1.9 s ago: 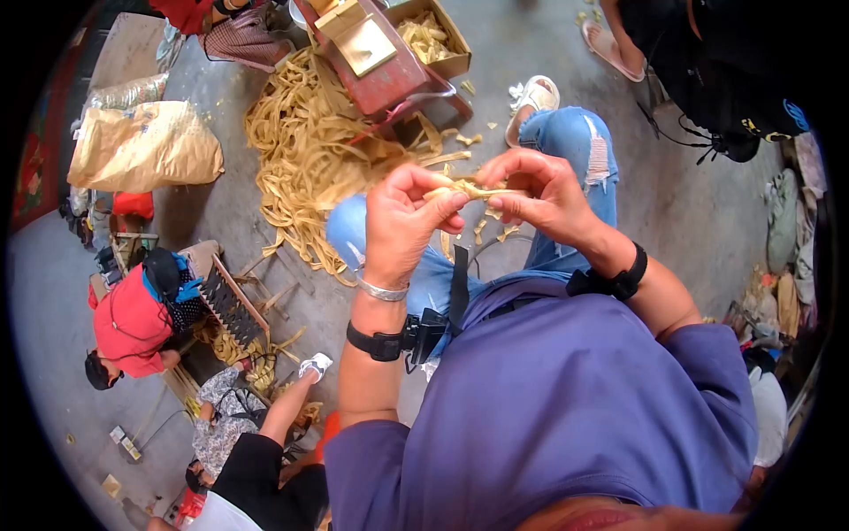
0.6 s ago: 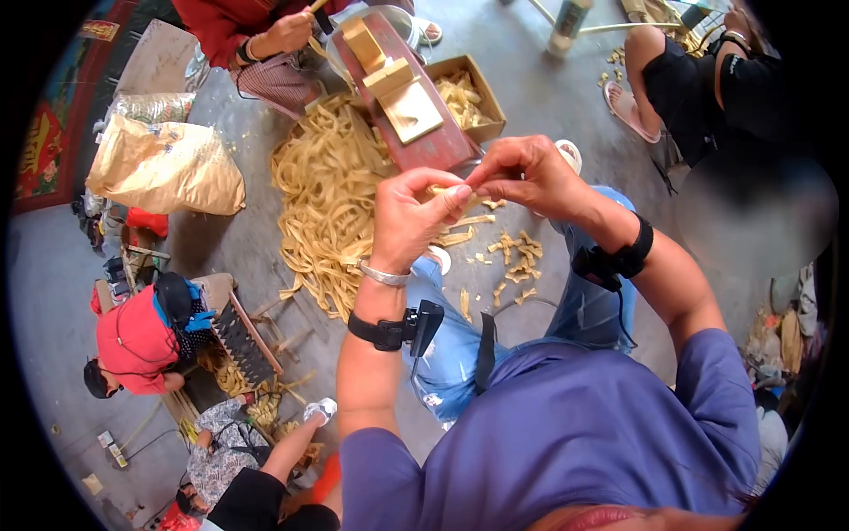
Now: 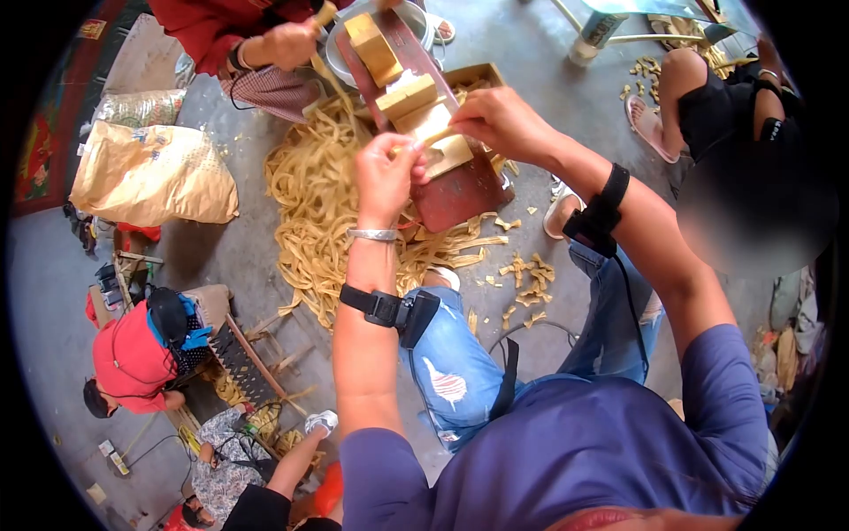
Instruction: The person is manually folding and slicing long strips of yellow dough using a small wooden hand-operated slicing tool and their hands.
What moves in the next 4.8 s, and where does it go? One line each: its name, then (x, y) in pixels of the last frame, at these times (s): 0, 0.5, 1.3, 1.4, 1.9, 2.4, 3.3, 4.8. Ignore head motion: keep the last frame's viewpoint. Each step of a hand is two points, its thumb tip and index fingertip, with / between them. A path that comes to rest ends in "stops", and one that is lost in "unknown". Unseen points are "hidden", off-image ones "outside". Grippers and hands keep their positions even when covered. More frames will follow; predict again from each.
long yellow dough strip: (431, 139) (459, 190) (662, 476) (669, 510) (661, 475) (606, 409) (581, 402) (535, 324)
left hand: (419, 139)/(418, 143) (461, 187)/(462, 190) (682, 458)/(683, 419) (687, 502)/(700, 463) (627, 478)/(649, 471) (590, 403)/(592, 403) (557, 405)/(555, 406) (521, 330)/(520, 299)
right hand: (458, 127)/(454, 121) (492, 116)/(489, 107) (660, 497)/(658, 498) (678, 522)/(674, 512) (733, 442)/(705, 454) (613, 423)/(603, 413) (600, 405)/(606, 390) (562, 322)/(556, 309)

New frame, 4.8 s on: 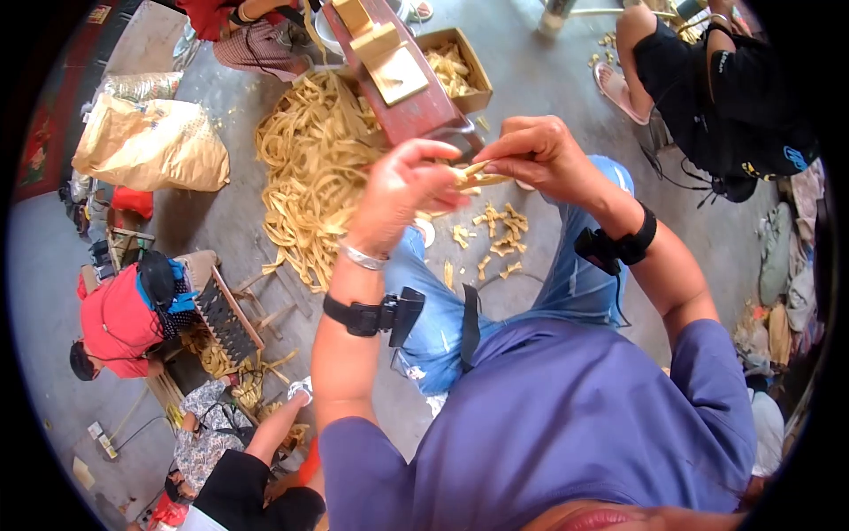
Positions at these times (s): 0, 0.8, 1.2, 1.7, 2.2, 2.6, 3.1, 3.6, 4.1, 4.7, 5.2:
long yellow dough strip: (467, 173) (394, 69) (389, 64) (418, 113) (615, 227) (580, 224) (563, 248) (541, 236) (518, 263) (537, 264) (528, 260)
left hand: (451, 170)/(454, 157) (385, 67)/(380, 70) (384, 66)/(382, 70) (403, 96)/(426, 106) (621, 165)/(623, 127) (569, 231)/(571, 220) (547, 243)/(531, 245) (542, 260)/(527, 254) (493, 250)/(480, 263) (519, 248)/(509, 256) (526, 255)/(523, 234)
right hand: (492, 169)/(485, 158) (407, 60)/(408, 58) (401, 56)/(402, 53) (424, 35)/(419, 35) (660, 240)/(649, 223) (593, 194)/(575, 182) (572, 263)/(558, 256) (545, 257)/(539, 242) (541, 279)/(528, 230) (531, 285)/(540, 260) (524, 283)/(539, 242)

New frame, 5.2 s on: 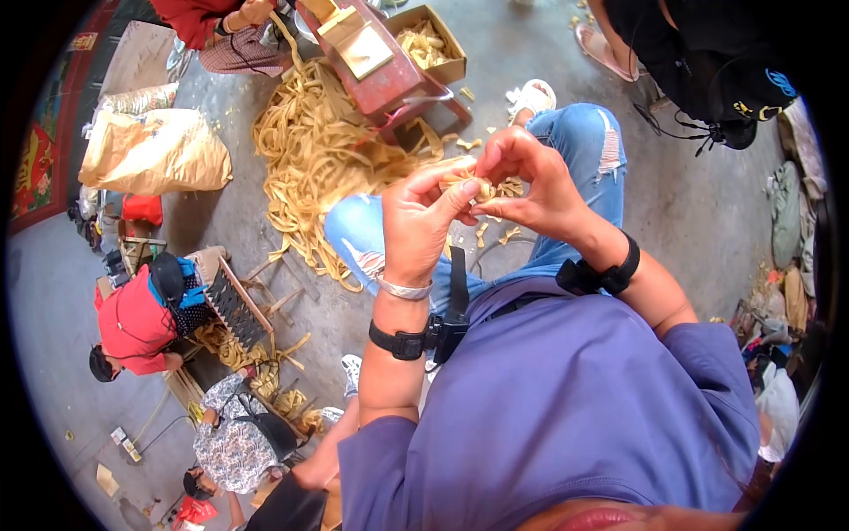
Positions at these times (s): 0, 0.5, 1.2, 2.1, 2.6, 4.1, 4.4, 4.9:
long yellow dough strip: (478, 189) (471, 195) (464, 185) (485, 202) (502, 213) (495, 209) (487, 224) (485, 247)
left hand: (472, 181)/(471, 165) (456, 185)/(451, 181) (438, 170)/(458, 165) (477, 213)/(472, 207) (485, 222)/(490, 219) (482, 228)/(480, 217) (471, 208)/(476, 200) (476, 200)/(471, 191)
right hand: (476, 212)/(486, 169) (484, 203)/(484, 185) (490, 195)/(482, 163) (498, 205)/(501, 185) (503, 215)/(508, 203) (506, 201)/(503, 204) (510, 244)/(506, 241) (500, 247)/(479, 244)

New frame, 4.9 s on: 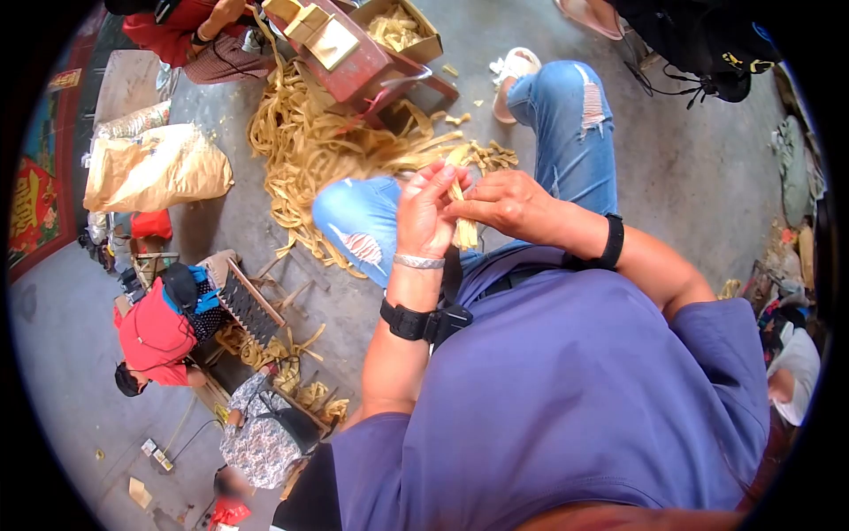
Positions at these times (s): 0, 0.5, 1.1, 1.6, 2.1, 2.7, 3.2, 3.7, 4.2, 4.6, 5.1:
long yellow dough strip: (462, 215) (472, 160) (460, 160) (480, 191) (491, 186) (490, 193) (483, 192) (491, 203) (481, 181) (483, 176) (475, 182)
left hand: (448, 169)/(444, 161) (461, 172)/(437, 152) (467, 185)/(466, 173) (470, 195)/(477, 178) (484, 192)/(476, 174) (485, 195)/(475, 188) (470, 183)/(470, 173) (473, 198)/(467, 185) (488, 197)/(462, 177) (489, 198)/(474, 195) (483, 203)/(472, 203)
right hand: (477, 214)/(452, 212) (488, 173)/(470, 163) (477, 166)/(472, 162) (484, 184)/(486, 194) (503, 190)/(500, 183) (505, 200)/(496, 194) (494, 203)/(483, 192) (504, 216)/(485, 206) (498, 202)/(479, 187) (496, 194)/(479, 182) (493, 191)/(478, 183)

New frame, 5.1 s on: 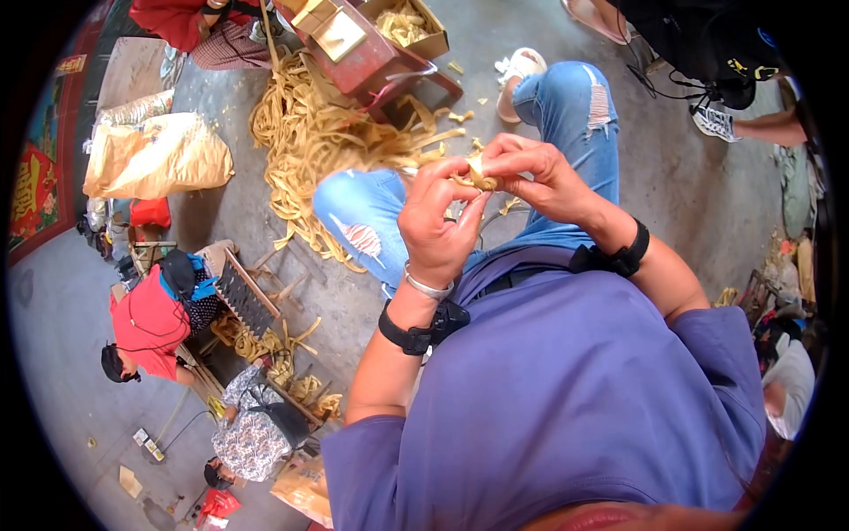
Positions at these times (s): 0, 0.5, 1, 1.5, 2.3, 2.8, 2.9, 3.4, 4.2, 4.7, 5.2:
long yellow dough strip: (478, 174) (473, 179) (479, 182) (470, 174) (458, 161) (424, 147) (428, 135) (418, 152) (400, 85) (327, 36) (325, 28)
left hand: (485, 195)/(474, 194) (468, 201)/(457, 199) (489, 205)/(471, 202) (480, 185)/(466, 177) (455, 178)/(447, 162) (397, 156)/(391, 137) (351, 149)/(351, 134) (371, 132)/(391, 136) (386, 97)/(385, 88) (325, 43)/(323, 44) (319, 35)/(323, 39)
right hand: (495, 184)/(481, 174) (497, 184)/(492, 172) (499, 198)/(488, 174) (491, 189)/(473, 147) (474, 159)/(474, 148) (460, 138)/(457, 132) (460, 137)/(460, 140) (441, 157)/(449, 168) (406, 92)/(407, 86) (336, 23)/(337, 22) (336, 15)/(340, 13)

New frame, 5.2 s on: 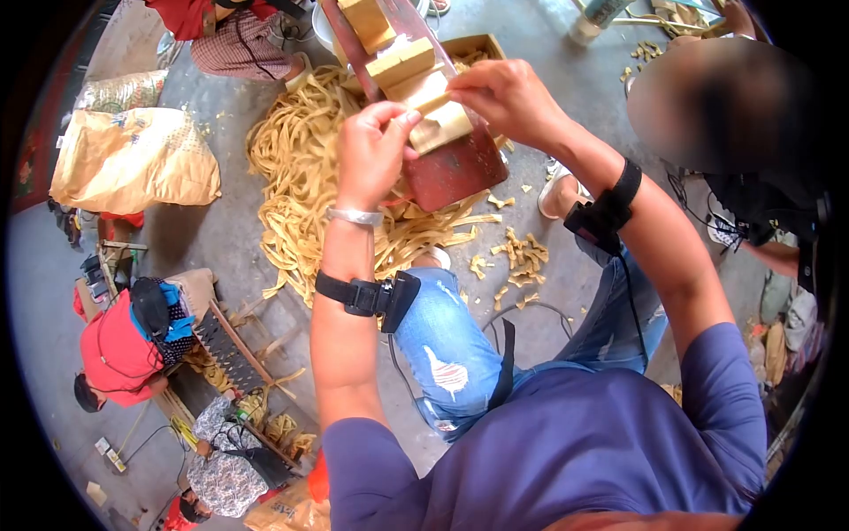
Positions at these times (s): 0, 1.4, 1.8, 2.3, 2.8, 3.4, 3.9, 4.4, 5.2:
long yellow dough strip: (428, 105) (678, 388) (614, 384) (607, 395) (602, 376) (589, 399) (573, 393) (568, 390) (485, 200)
left hand: (415, 114)/(416, 118) (677, 407)/(682, 393) (617, 393)/(611, 392) (605, 390)/(609, 392) (602, 391)/(609, 367) (592, 416)/(587, 398) (554, 396)/(549, 391) (572, 392)/(572, 361) (469, 206)/(469, 201)
right hand: (456, 95)/(457, 89) (709, 363)/(704, 361) (627, 385)/(617, 367) (621, 393)/(622, 377) (614, 385)/(614, 335) (601, 401)/(600, 389) (591, 395)/(596, 381) (586, 390)/(587, 381) (513, 202)/(509, 191)

